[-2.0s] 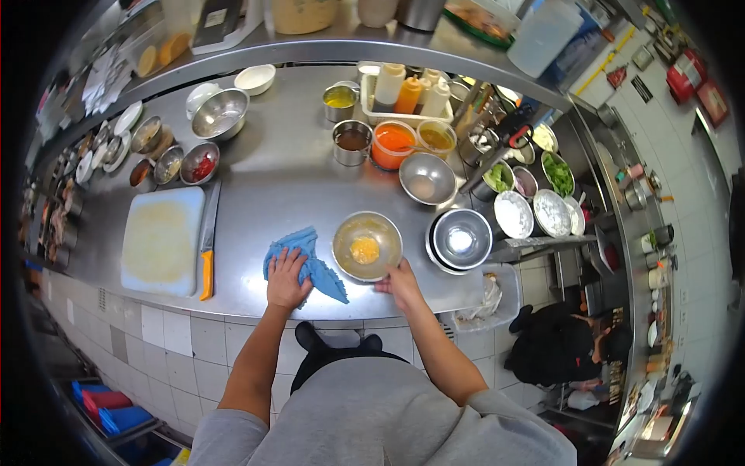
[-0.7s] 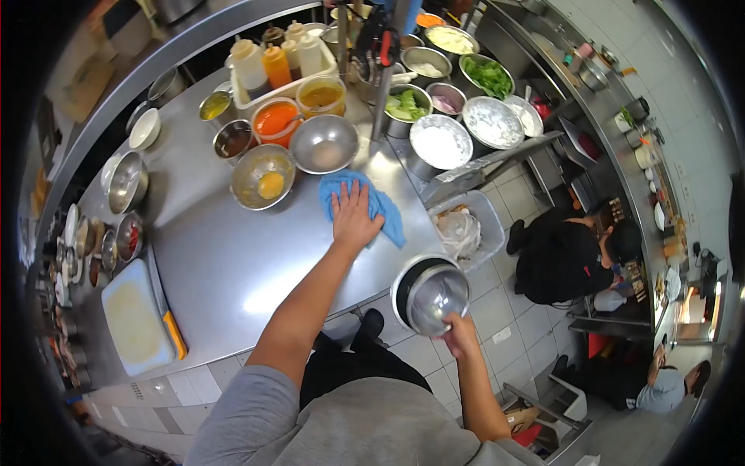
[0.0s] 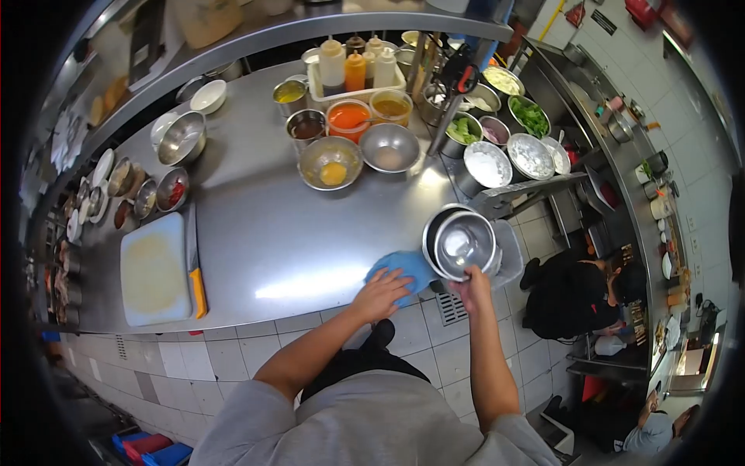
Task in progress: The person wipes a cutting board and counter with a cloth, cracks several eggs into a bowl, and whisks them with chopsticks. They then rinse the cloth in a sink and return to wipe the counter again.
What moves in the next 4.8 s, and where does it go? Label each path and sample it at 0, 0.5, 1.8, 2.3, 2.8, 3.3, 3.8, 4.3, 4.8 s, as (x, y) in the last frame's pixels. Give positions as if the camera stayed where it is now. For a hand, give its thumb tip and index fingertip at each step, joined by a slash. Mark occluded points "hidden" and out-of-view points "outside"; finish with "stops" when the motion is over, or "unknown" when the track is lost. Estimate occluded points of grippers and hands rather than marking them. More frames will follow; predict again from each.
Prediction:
blue cloth: (399, 275) (242, 253) (234, 256) stops
stack of empty steel bowls: (461, 242) (441, 195) stops
handful of white eggs: hidden hidden hidden hidden hidden hidden (265, 354) (283, 405) (283, 401)
left hand: (396, 307)/(409, 294) (238, 253)/(225, 240) (300, 289)/(296, 284) (292, 284)/(294, 282) (290, 280)/(298, 279) (274, 279)/(283, 277) (257, 351)/(268, 344) (273, 402)/(293, 397) (273, 399)/(293, 395)
right hand: (468, 266)/(463, 264) (425, 256)/(426, 251) (414, 386)/(416, 384) (415, 395)/(418, 394) (405, 391)/(408, 389) (373, 368)/(377, 359) (275, 311)/(275, 299) (288, 301)/(288, 292) (302, 292)/(302, 286)

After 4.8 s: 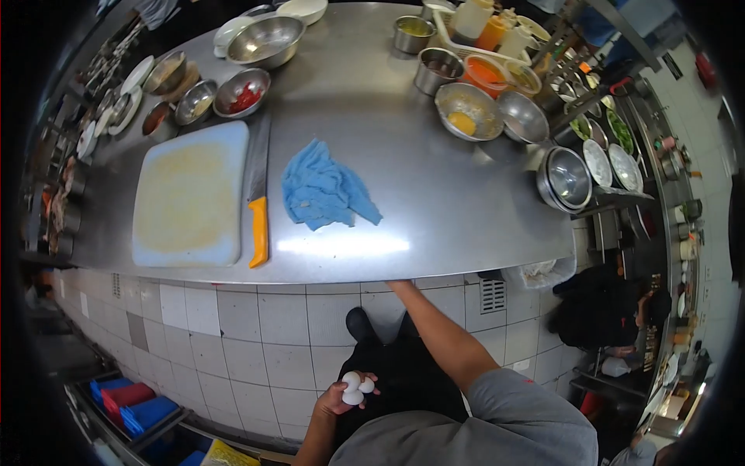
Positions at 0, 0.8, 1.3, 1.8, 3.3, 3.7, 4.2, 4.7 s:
steel mixing bowl with egg yolk: (469, 112) (481, 135) (561, 239) stops
handful of white eggs: (355, 388) (363, 385) (456, 334) (527, 282) (532, 311) (518, 317) (526, 311) (555, 299)
white egg: hidden hidden (570, 261) (580, 239) (628, 199) (623, 197) (579, 229) (610, 226)
left hand: (344, 386)/(366, 380) (354, 380)/(374, 375) (456, 323)/(469, 319) (533, 272)/(533, 259) (545, 306)/(537, 292) (532, 312)/(522, 293) (535, 306)/(536, 294) (566, 288)/(559, 290)
right hand: (385, 252)/(382, 245) (492, 171)/(498, 167) (570, 244)/(572, 233) (588, 219)/(579, 211) (624, 199)/(621, 190) (619, 197)/(618, 187) (574, 233)/(577, 217) (605, 223)/(609, 214)

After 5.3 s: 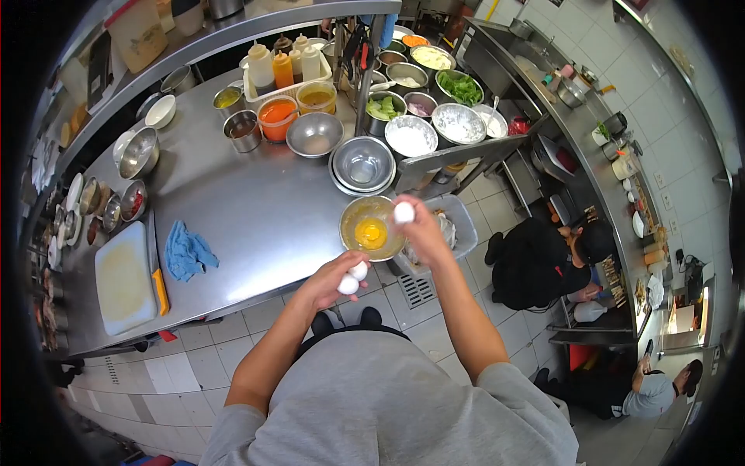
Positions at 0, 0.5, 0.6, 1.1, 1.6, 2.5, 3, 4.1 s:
handful of white eggs: (353, 277) (331, 290) (326, 290) (329, 292) (331, 276) (329, 284) (315, 289) (335, 274)
white egg: (404, 213) (416, 156) (407, 170) (368, 210) (420, 188) hidden hidden hidden
white egg: hidden hidden hidden hidden hidden (416, 149) (373, 204) hidden
left hand: (359, 258)/(367, 261) (333, 279)/(342, 270) (328, 280)/(336, 270) (331, 280)/(339, 271) (331, 259)/(336, 259) (326, 257)/(334, 258) (309, 263)/(318, 264) (335, 274)/(334, 262)
right hand: (395, 223)/(400, 201) (404, 158)/(415, 145) (398, 169)/(399, 160) (358, 216)/(366, 201) (410, 184)/(420, 177) (407, 152)/(421, 139) (362, 209)/(367, 195) (421, 227)/(426, 207)

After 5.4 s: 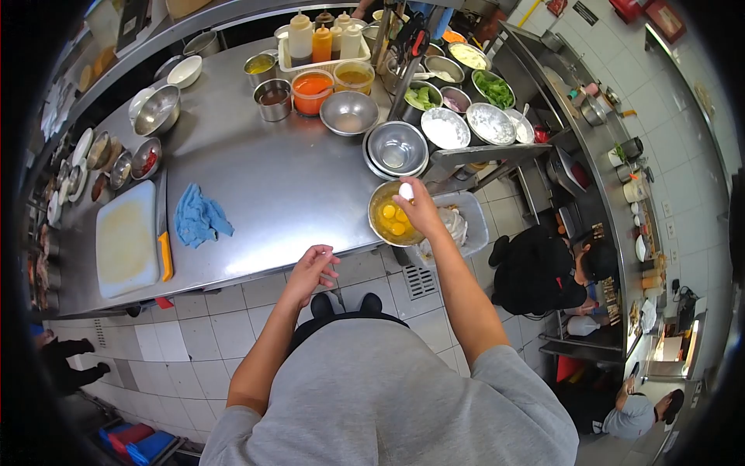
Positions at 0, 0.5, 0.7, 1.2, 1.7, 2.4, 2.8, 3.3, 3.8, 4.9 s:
steel mixing bowl with egg yolk: (397, 214) (397, 214) (397, 214) (397, 214) (397, 214) (414, 229) (464, 194) (490, 137) (511, 108) (511, 81)
handful of white eggs: (406, 191) (432, 173) (442, 194) hidden hidden hidden hidden hidden hidden hidden
left hand: (328, 253)/(331, 251) (327, 256)/(331, 256) (321, 254)/(325, 252) (310, 252)/(314, 250) (369, 225)/(369, 226) (402, 250)/(396, 243) (456, 212)/(450, 202) (492, 151)/(478, 141) (524, 121)/(509, 118) (530, 94)/(518, 94)
right hand: (396, 196)/(404, 179) (425, 173)/(436, 159) (450, 185)/(453, 179) (433, 310)/(440, 300) (464, 306)/(469, 290) (520, 341)/(518, 339) (534, 264)/(531, 260) (541, 211)/(536, 205) (518, 134)/(513, 132) (471, 24)/(466, 24)

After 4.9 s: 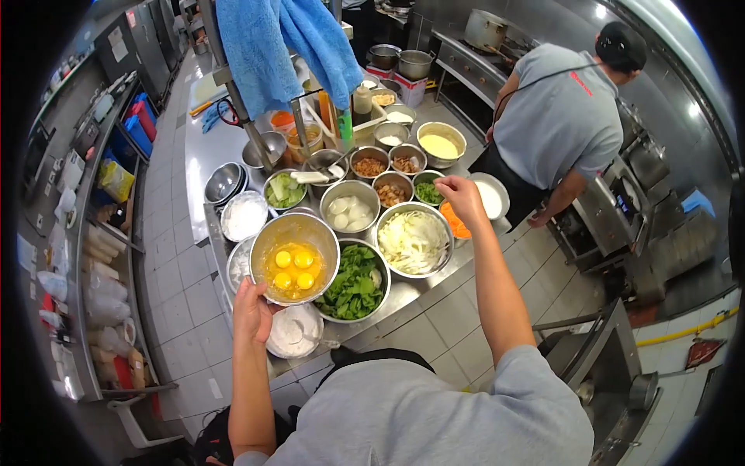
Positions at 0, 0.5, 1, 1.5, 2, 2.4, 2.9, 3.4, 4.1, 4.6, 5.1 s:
steel mixing bowl with egg yolk: (294, 259) (358, 196) (400, 149) (404, 133) (399, 131) (397, 131) (396, 126) (399, 126) (384, 166) (355, 236) (306, 399)
left hand: (263, 284)/(264, 267) (333, 216)/(330, 208) (387, 164)/(383, 160) (393, 145)/(390, 147) (390, 143)/(387, 145) (387, 142)/(384, 143) (387, 139)/(385, 138) (389, 141)/(386, 140) (381, 185)/(371, 181) (359, 266)/(339, 262) (314, 442)/(309, 444)
right hand: (439, 186)/(438, 184) (418, 110)/(417, 110) (407, 116)/(405, 117) (400, 104)/(397, 104) (387, 88)/(383, 88) (376, 104)/(375, 102) (393, 91)/(391, 92) (398, 103)/(388, 103) (353, 21)/(346, 17) (369, 95)/(361, 90) (302, 223)/(286, 218)

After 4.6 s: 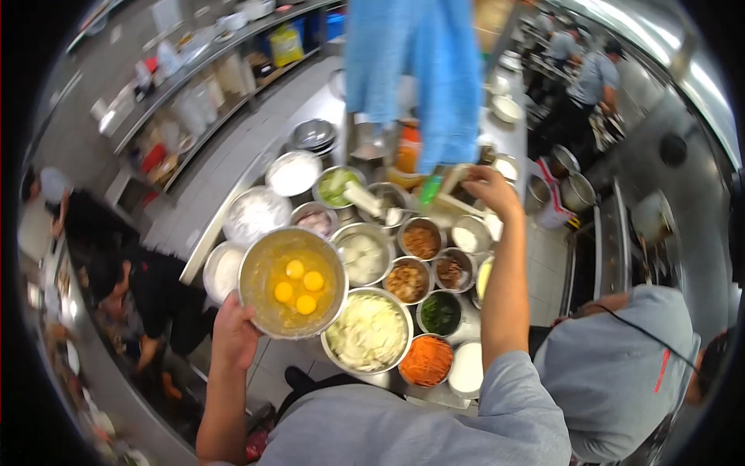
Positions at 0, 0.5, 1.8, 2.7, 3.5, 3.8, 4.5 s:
steel mixing bowl with egg yolk: (292, 283) (161, 315) (160, 162) (214, 101) (300, 63) (319, 63) (342, 63)
seasoning shaker with black cap: hidden hidden hidden outside outside outside (343, 38)
left hand: (253, 304)/(255, 284) (144, 333)/(142, 330) (146, 174)/(149, 171) (200, 102)/(201, 101) (288, 61)/(290, 60) (310, 59)/(312, 58) (338, 60)/(341, 61)
right hand: (469, 183)/(471, 171) (268, 231)/(269, 213) (218, 208)/(222, 202) (265, 101)/(283, 97) outside outside (339, 47)/(350, 37)

